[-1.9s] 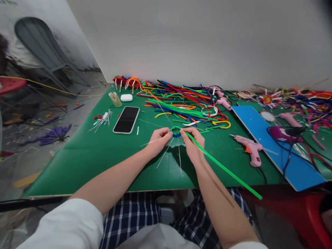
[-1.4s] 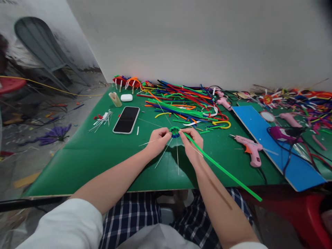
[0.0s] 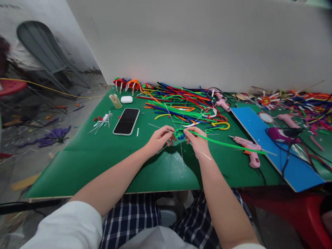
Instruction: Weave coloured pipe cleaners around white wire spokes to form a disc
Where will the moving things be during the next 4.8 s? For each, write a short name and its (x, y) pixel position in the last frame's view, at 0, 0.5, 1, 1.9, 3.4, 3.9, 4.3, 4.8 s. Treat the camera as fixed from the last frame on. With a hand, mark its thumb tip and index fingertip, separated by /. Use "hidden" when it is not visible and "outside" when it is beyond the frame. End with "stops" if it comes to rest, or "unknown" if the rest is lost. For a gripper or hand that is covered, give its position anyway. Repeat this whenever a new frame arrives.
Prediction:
blue and green woven disc with white wire spokes: (179, 134) (176, 140) (174, 138) (174, 138) (169, 134) (172, 137) stops
long green pipe cleaner: (226, 145) (220, 140) (217, 144) (218, 115) (212, 132) (208, 155) (203, 159) (172, 158)
right hand: (186, 130)/(185, 131) (179, 135)/(180, 135) (179, 135)/(179, 134) (181, 134)/(178, 133) (187, 134)/(184, 131) (187, 142)/(181, 137) (182, 140)/(179, 138) (177, 142)/(172, 137)

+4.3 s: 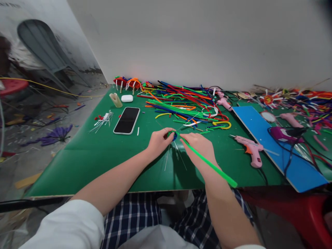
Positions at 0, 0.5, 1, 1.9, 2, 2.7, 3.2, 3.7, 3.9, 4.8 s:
blue and green woven disc with white wire spokes: (173, 136) (171, 136) (171, 136) (173, 138) (174, 139) (179, 155) (177, 149) (174, 145) (174, 143) (174, 136)
long green pipe cleaner: (204, 159) (173, 158) (183, 159) (205, 117) (210, 130) (202, 130) (196, 126) (205, 124) (207, 125) (215, 142)
left hand: (174, 134)/(175, 131) (174, 133)/(174, 133) (173, 133)/(174, 132) (175, 137)/(176, 135) (176, 138)/(177, 136) (183, 154)/(183, 155) (181, 148)/(182, 150) (178, 143)/(180, 145) (178, 140)/(179, 143) (176, 132)/(175, 134)
right hand: (183, 139)/(180, 137) (178, 141)/(172, 137) (175, 141)/(170, 137) (182, 137)/(178, 134) (189, 135)/(185, 134) (204, 126)/(205, 131) (200, 124)/(198, 126) (180, 139)/(180, 138) (180, 137)/(180, 135) (180, 134)/(179, 132)

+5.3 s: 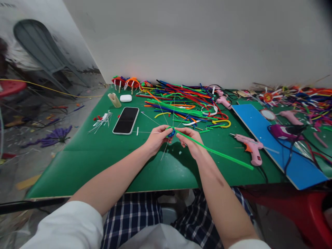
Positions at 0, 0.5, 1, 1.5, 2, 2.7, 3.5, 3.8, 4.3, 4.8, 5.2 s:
long green pipe cleaner: (213, 151) (206, 139) (182, 113) (200, 129) (199, 117) (186, 153) (173, 161) (179, 168) (203, 115) (185, 167) (183, 170)
right hand: (178, 135)/(175, 129) (178, 134)/(176, 132) (179, 133)/(178, 135) (177, 135)/(173, 132) (179, 132)/(174, 133) (180, 133)/(175, 129) (179, 134)/(175, 130) (179, 134)/(174, 131) (180, 132)/(177, 131) (179, 134)/(175, 132) (178, 136)/(174, 133)

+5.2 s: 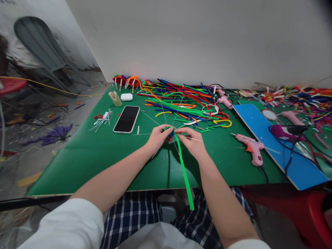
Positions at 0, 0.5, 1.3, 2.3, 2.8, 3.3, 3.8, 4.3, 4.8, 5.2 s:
blue and green woven disc with white wire spokes: (171, 133) (165, 128) (165, 128) (169, 132) (171, 131) (172, 134) (176, 139) (178, 144) stops
long green pipe cleaner: (184, 169) (189, 153) (190, 137) (195, 155) (183, 154) (195, 141) (210, 120) (217, 130) (195, 132) (198, 126)
left hand: (174, 128)/(175, 129) (168, 124)/(167, 125) (167, 124)/(166, 125) (173, 130)/(174, 131) (173, 131)/(175, 126) (175, 135)/(177, 132) (178, 139)/(181, 137) (182, 144)/(184, 144) stops
right hand: (179, 135)/(175, 132) (180, 135)/(188, 116) (182, 135)/(178, 133) (182, 139)/(176, 136) (180, 140)/(173, 136) (180, 138)/(173, 135) (193, 135)/(191, 136) (211, 135)/(212, 134) (198, 126)/(199, 128) (190, 131)/(192, 129)

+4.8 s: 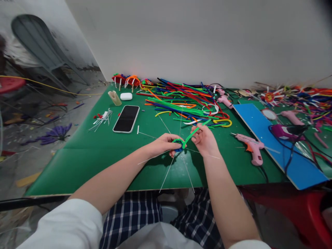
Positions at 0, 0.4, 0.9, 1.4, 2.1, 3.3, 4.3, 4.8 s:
blue and green woven disc with white wire spokes: (179, 147) (179, 145) (178, 141) (176, 137) (175, 135) (173, 133) (172, 131) (170, 129)
long green pipe cleaner: (195, 131) (198, 125) (204, 128) (209, 130) (212, 130) (210, 159) (208, 161) (192, 160)
left hand: (183, 146)/(186, 146) (183, 145)/(184, 145) (182, 140)/(181, 141) (179, 137)/(179, 137) (179, 135)/(178, 134) (176, 131)/(177, 129) (175, 130)/(174, 128) (173, 127)/(171, 125)
right hand: (198, 125)/(199, 127) (191, 131)/(192, 129) (184, 132)/(189, 133) (185, 130)/(182, 131) (182, 133)/(182, 132) (182, 133)/(179, 132) (177, 133)/(177, 134) (176, 134)/(176, 129)

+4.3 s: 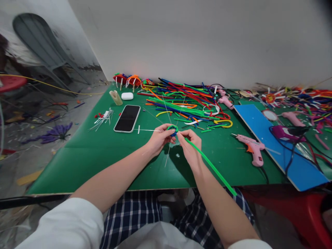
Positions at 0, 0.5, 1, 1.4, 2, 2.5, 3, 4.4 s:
blue and green woven disc with white wire spokes: (173, 131) (171, 129) (174, 132) (173, 132) (170, 130) (178, 131) (182, 135) (177, 136)
long green pipe cleaner: (209, 161) (193, 160) (211, 160) (214, 158) (198, 159) (211, 151) (215, 155) (215, 146)
left hand: (176, 130)/(175, 128) (174, 128)/(172, 125) (178, 131)/(178, 128) (178, 132)/(177, 129) (174, 128)/(173, 126) (180, 138)/(181, 125) (176, 134)/(182, 128) (180, 134)/(178, 132)
right hand: (178, 133)/(178, 134) (177, 135)/(177, 129) (183, 133)/(178, 129) (181, 132)/(180, 133) (177, 134)/(176, 130) (186, 128)/(183, 129) (188, 129)/(186, 130) (183, 133)/(180, 132)

